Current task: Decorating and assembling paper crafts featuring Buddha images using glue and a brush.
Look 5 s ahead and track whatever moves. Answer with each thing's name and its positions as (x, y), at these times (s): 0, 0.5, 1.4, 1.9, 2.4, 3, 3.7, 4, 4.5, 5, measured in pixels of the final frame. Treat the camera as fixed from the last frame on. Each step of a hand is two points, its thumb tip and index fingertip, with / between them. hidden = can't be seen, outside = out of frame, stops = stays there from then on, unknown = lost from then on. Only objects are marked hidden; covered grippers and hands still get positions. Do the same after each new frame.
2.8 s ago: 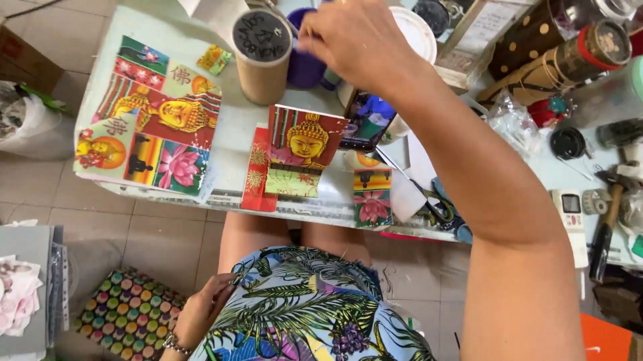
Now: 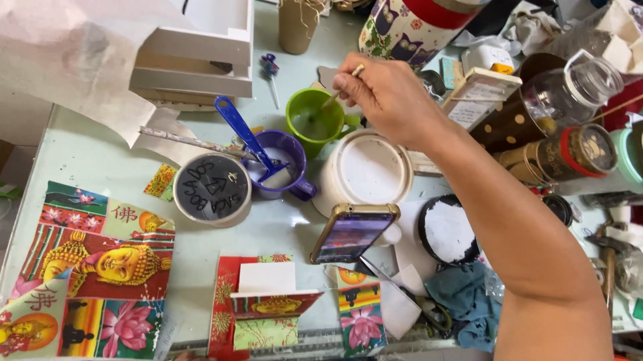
wooden-handled paintbrush: (337, 93) (358, 99) (497, 354) outside (533, 356) outside outside (562, 340) (501, 320) (475, 297)
blue cloth rag: (465, 301) (465, 301) (465, 301) (486, 300) (487, 307) (516, 319) (502, 315) (502, 306) (512, 308) (512, 308)
right hand: (334, 85)/(338, 101) (356, 75)/(356, 83) outside outside outside/(527, 354) outside/(516, 348) outside (534, 358)/(532, 344) (481, 290)/(478, 292) (476, 278)/(465, 277)

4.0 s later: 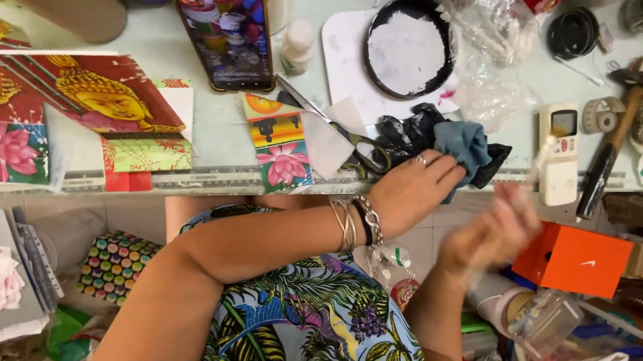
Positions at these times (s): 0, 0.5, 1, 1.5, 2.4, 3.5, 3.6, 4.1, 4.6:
wooden-handled paintbrush: (529, 183) (469, 171) (458, 138) (456, 109) (436, 113) (434, 126) stops
white panel with Buddha print: (116, 108) (116, 108) (116, 108) (116, 108) (116, 108) (113, 108) (122, 115) (174, 131) (180, 136)
left hand: (443, 190)/(458, 173) (359, 259)/(379, 247) outside outside outside (149, 134)/(128, 115) (153, 138)/(137, 120) (182, 163)/(180, 144) (184, 163)/(190, 146)
right hand: (495, 218)/(501, 204) (460, 151)/(454, 152) (456, 135)/(439, 130) (453, 127)/(436, 101) (416, 139)/(421, 116) (280, 184)/(279, 155) (277, 181)/(277, 152) (249, 192)/(242, 159) (248, 185)/(243, 172)

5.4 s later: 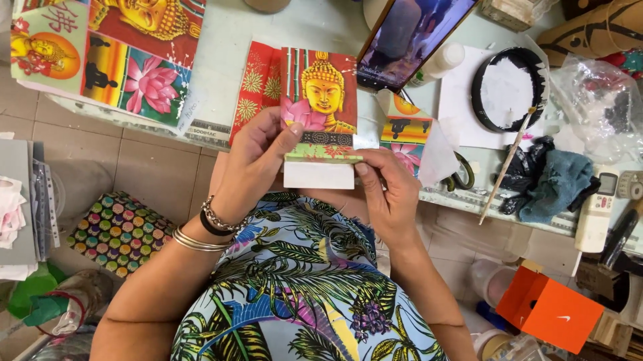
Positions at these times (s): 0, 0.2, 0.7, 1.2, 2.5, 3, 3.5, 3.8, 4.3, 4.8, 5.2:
white panel with Buddha print: (320, 115) (318, 116) (309, 115) (303, 114) stops
small white bottle: (440, 63) (440, 63) (440, 63) (481, 69) (376, 153) stops
lotus and sunset napkin cutout: (406, 131) (406, 131) (406, 131) (406, 131) (605, 134) (584, 123) (559, 99) (559, 99) (545, 105) (538, 102) (522, 97)
red and gold napkin strip: (257, 88) (257, 88) (257, 88) (257, 88) (257, 88) (257, 88) (257, 88) (257, 88) (250, 89) (239, 74) (230, 72)
left hand: (297, 124)/(307, 122) (292, 113)/(304, 117) (276, 109)/(295, 107) (225, 147)/(205, 116) (341, 250)/(345, 229) (320, 242)/(317, 226) (276, 210)/(268, 204) (241, 120)/(215, 93) (242, 103)/(226, 98) (223, 75)/(214, 69) (207, 67)/(216, 52)
right hand: (365, 162)/(351, 154) (361, 152)/(349, 146) (407, 126)/(413, 110) (475, 80)/(507, 54) (612, 147)/outside (582, 155)/(604, 160) (469, 133)/(508, 109) (440, 157)/(472, 136) (493, 145)/(534, 128) (511, 140)/(542, 117) (514, 132)/(536, 116)

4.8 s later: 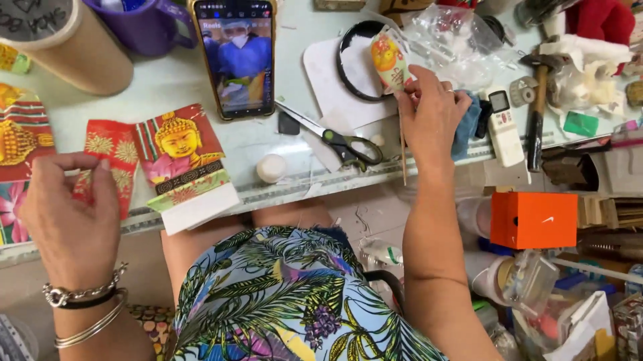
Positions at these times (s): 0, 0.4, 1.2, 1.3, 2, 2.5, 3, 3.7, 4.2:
white panel with Buddha print: (185, 165) (185, 165) (185, 165) (185, 165) (161, 172) (172, 145) stops
lotus and sunset napkin cutout: (390, 62) (379, 63) (89, 43) outside outside stops
red and gold napkin strip: (109, 160) (94, 164) (93, 173) (96, 178) (96, 180) (103, 219) (175, 245) (177, 246) (186, 245)
smartphone in gold case: (238, 58) (238, 58) (238, 58) (238, 58) (238, 58) (238, 58) (249, 53) outside outside
left hand: (101, 166)/(87, 165) (76, 168)/(76, 151) (85, 188)/(70, 177) (93, 199)/(77, 187) (80, 195)/(73, 187) (74, 235)/(63, 227) (152, 255)/(134, 256) (155, 255)/(137, 256) (164, 252)/(147, 252)
right hand: (399, 99)/(409, 70) (397, 91)/(406, 71) (202, 71)/(202, 63) (61, 94)/(50, 85) (194, 190)/(180, 178) (241, 88)/(238, 72) (277, 64)/(270, 50) outside outside

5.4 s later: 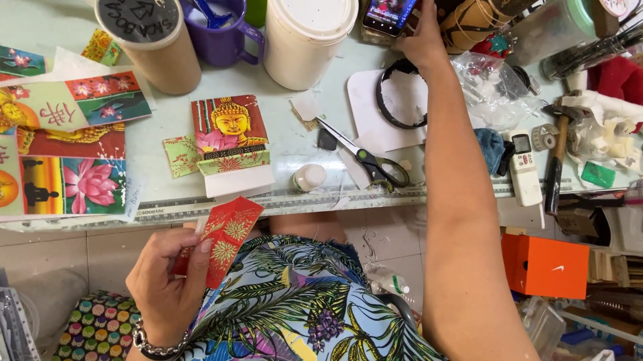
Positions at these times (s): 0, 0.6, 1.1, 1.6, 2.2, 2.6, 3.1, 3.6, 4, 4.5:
red and gold napkin strip: (223, 239) (226, 239) (226, 241) (225, 239) (223, 240) (227, 239) (240, 247) (247, 244) (251, 251) (282, 240)
left hand: (205, 242)/(194, 240) (206, 243)/(197, 241) (206, 243)/(196, 241) (206, 243)/(195, 240) (206, 243)/(195, 241) (207, 243)/(197, 240) (221, 248)/(215, 241) (228, 251)/(222, 242) (236, 253)/(227, 245) (244, 245)/(250, 246)
right hand: (397, 48)/outside (390, 56)/(403, 3) (385, 47)/(403, 2) (388, 37)/outside (415, 1)/outside outside (401, 9)/outside (404, 9)/outside (408, 10)/outside (343, 220)/(330, 168)

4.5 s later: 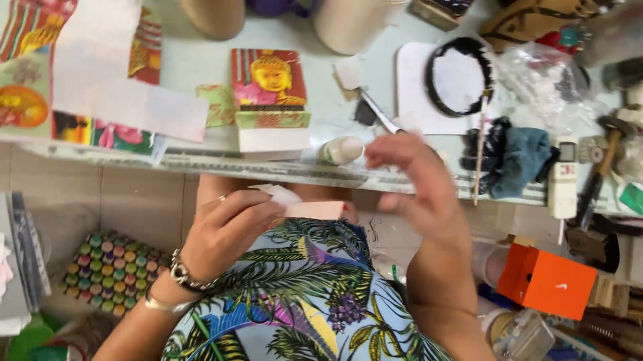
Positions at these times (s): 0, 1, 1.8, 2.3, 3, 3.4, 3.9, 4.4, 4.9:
red and gold napkin strip: (311, 210) (298, 215) (286, 193) (250, 183) (243, 184) (248, 190) (257, 190) stops
white napkin backing strip: hidden hidden (168, 109) (206, 125) stops
left hand: (272, 207)/(278, 209) (268, 212)/(266, 211) (228, 164)/(219, 147) (289, 220)/(281, 211) (281, 215)/(280, 211) (279, 216)/(284, 209) (283, 215)/(283, 209) (284, 213)/(283, 210) (283, 214)/(281, 214)
right hand: (386, 201)/(377, 143) (338, 198)/(344, 194) (328, 192)/(329, 188) (287, 215)/(284, 208) (287, 209)/(285, 205) (289, 207)/(288, 205) (289, 208)/(286, 205) (287, 209)/(287, 209) (286, 213)/(285, 215)

